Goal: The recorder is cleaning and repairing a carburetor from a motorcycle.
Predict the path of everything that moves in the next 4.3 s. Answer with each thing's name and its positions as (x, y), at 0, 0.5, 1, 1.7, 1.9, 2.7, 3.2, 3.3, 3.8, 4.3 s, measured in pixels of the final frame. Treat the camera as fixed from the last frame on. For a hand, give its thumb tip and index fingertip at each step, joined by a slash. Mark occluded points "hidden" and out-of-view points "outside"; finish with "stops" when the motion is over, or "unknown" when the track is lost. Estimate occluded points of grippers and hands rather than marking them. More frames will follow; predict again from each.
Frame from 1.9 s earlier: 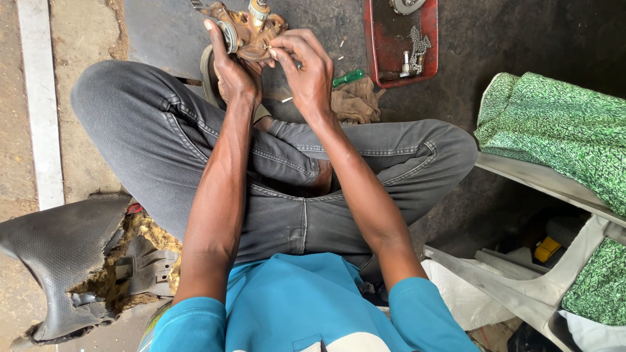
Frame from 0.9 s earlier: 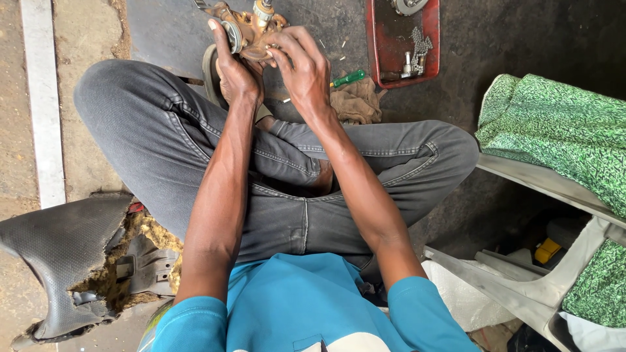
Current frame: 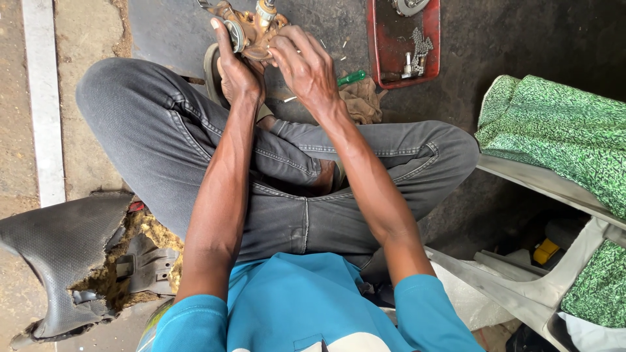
rusty metal carburetor: (253, 30) (255, 29) (256, 32) (254, 36) (257, 37) (252, 38) (231, 34) (226, 33) (226, 39) (227, 41)
green and yellow screwdriver: (339, 82) (339, 82) (339, 82) (324, 94) (321, 95) (353, 16) (311, 162) (325, 240) (310, 239) (310, 235)
left hand: (213, 30)/(248, 16) (215, 31)/(250, 17) (216, 30)/(251, 16) (213, 31)/(263, 27) (215, 27)/(257, 25) (210, 31)/(251, 28) (188, 22)/(234, 20) (187, 19)/(230, 15) (185, 26)/(228, 20) (190, 25)/(234, 20)
right hand: (273, 50)/(274, 40) (273, 50)/(272, 38) (275, 50)/(271, 36) (329, 94)/(325, 92) (327, 91)/(322, 86) (355, 29)/(360, 11) (297, 135)/(297, 128) (284, 214)/(278, 213) (301, 272)/(306, 272) (308, 266)/(301, 260)

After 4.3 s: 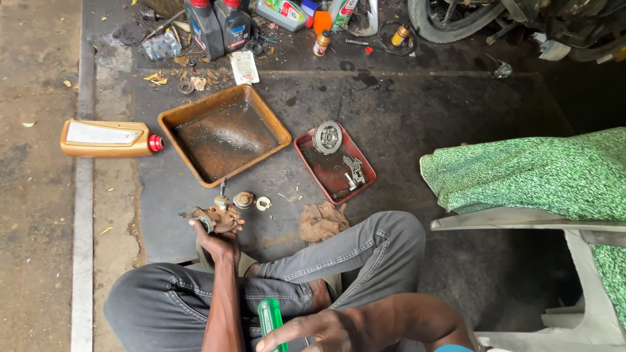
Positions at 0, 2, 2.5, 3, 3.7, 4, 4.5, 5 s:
rusty metal carburetor: (216, 220) (251, 191) (252, 190) (238, 190) stops
green and yellow screwdriver: (271, 323) (361, 244) (321, 209) (301, 202) (295, 197) (295, 198) (290, 203) (288, 201)
left hand: (188, 222)/(218, 205) (224, 195)/(249, 183) (222, 194)/(245, 181) (212, 198)/(241, 180) (215, 201)/(241, 183) stops
right hand: outside (352, 238)/(343, 222) (334, 226)/(319, 201) (321, 206)/(309, 193) (316, 202)/(303, 189) (316, 202)/(305, 189) (312, 207)/(299, 194) (312, 203)/(304, 192)

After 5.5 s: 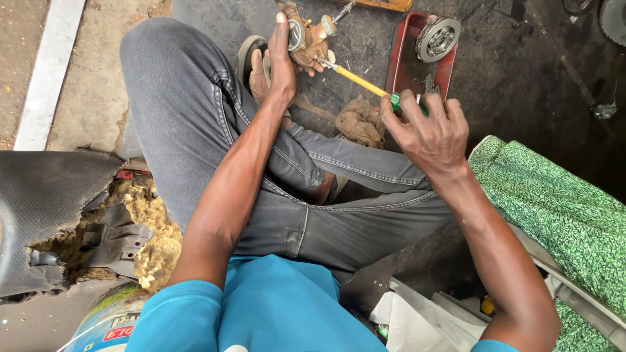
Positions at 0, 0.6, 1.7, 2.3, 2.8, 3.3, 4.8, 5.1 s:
rusty metal carburetor: (308, 40) (307, 42) (311, 43) (308, 43) (308, 45) (314, 50) (303, 63) (303, 68)
green and yellow screwdriver: (375, 90) (377, 90) (377, 92) (372, 98) (376, 91) (374, 99) (398, 100) (345, 74)
left hand: (278, 22)/(311, 30) (277, 24)/(310, 28) (281, 26)/(314, 30) (278, 24)/(310, 30) (279, 26)/(309, 32) (284, 30)/(306, 34) (280, 47)/(306, 52) (273, 50)/(308, 59)
right hand: (396, 107)/(388, 96) (403, 101)/(395, 95) (403, 105)/(396, 94) (390, 117)/(401, 105) (394, 109)/(406, 97) (392, 108)/(395, 110) (373, 104)/(372, 103) (327, 88)/(325, 81)

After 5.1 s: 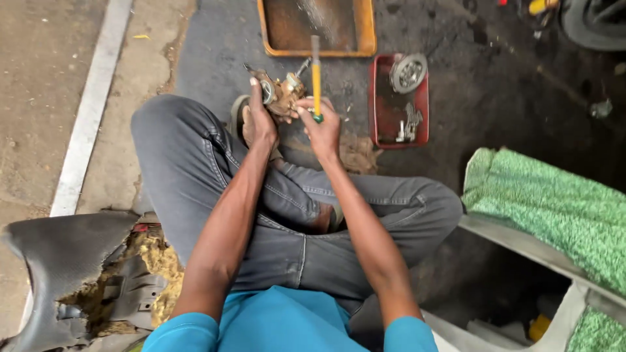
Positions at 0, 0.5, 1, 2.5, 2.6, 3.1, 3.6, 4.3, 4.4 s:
rusty metal carburetor: (281, 95) (292, 89) (298, 90) (300, 83) (300, 83) (299, 83) (298, 85) (302, 98) (302, 99)
green and yellow screwdriver: (317, 96) (309, 94) (306, 100) (307, 85) (307, 83) (306, 83) (311, 83) (319, 94) (317, 97)
left hand: (251, 81)/(285, 87) (269, 78)/(284, 85) (273, 75)/(292, 75) (287, 70)/(293, 74) (287, 68)/(293, 71) (286, 68)/(294, 75) (288, 66)/(294, 72) (312, 101)/(301, 84) (314, 101)/(302, 89)
right hand: (302, 110)/(300, 104) (303, 107)/(304, 99) (305, 105)/(310, 100) (305, 99)/(309, 96) (305, 98)/(309, 96) (302, 100)/(307, 100) (304, 98)/(307, 99) (316, 117)/(318, 111) (314, 118)/(316, 115)

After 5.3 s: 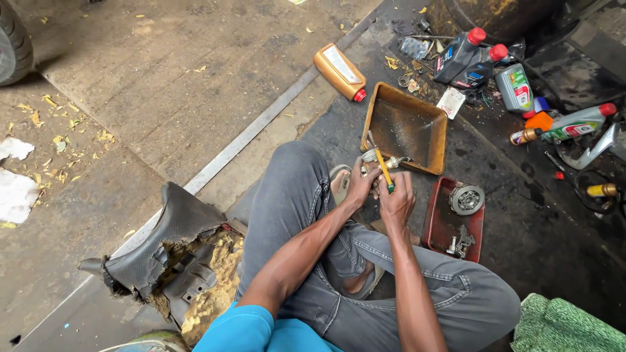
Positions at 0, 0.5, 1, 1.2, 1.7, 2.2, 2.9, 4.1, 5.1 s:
rusty metal carburetor: (375, 166) (377, 163) (373, 164) (373, 165) (373, 165) (362, 158) stops
green and yellow screwdriver: (383, 166) (385, 160) (382, 157) (382, 158) (394, 166) (405, 186) (405, 191) (405, 195) (403, 199)
left hand: (380, 167)/(373, 163) (381, 165)/(372, 156) (377, 169)/(367, 161) (376, 170)/(368, 162) (378, 172)/(369, 164) (366, 164)/(356, 154) (367, 164)/(356, 156) stops
right hand: (383, 177)/(390, 179) (383, 172)/(391, 172) (383, 171)/(386, 172) (380, 177)/(383, 171) (394, 182)/(399, 170) (412, 203)/(414, 188) (415, 209)/(417, 195) (418, 212)/(419, 199) (418, 216)/(420, 202)

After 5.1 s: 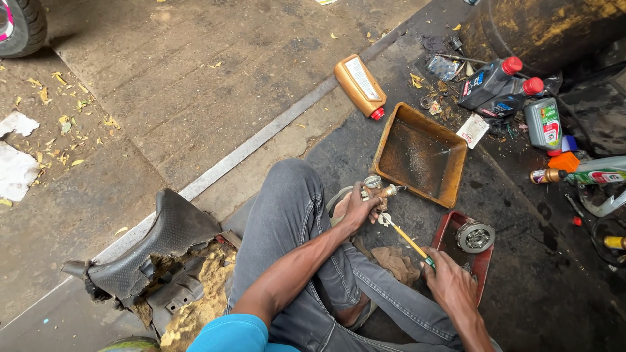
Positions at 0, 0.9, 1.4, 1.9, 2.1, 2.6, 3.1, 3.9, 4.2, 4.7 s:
rusty metal carburetor: (377, 193) (376, 193) (372, 202) (357, 180) (354, 164) (354, 178) (356, 177) (361, 185) stops
green and yellow screwdriver: (411, 243) (412, 242) (412, 246) (407, 231) (401, 219) (409, 213) (423, 245) (410, 239) stops
left hand: (380, 199)/(370, 189) (378, 200)/(370, 188) (373, 209)/(365, 197) (358, 187)/(350, 172) (355, 169)/(347, 157) (354, 181)/(345, 169) (360, 182)/(352, 168) (360, 193)/(358, 182) (362, 195)/(359, 185) (364, 194)/(361, 180)
right hand: (425, 265)/(429, 249) (423, 264)/(428, 248) (423, 266)/(424, 251) (417, 249)/(417, 234) (412, 235)/(413, 222) (418, 229)/(421, 218) (431, 267)/(438, 248) (414, 255)/(421, 247) stops

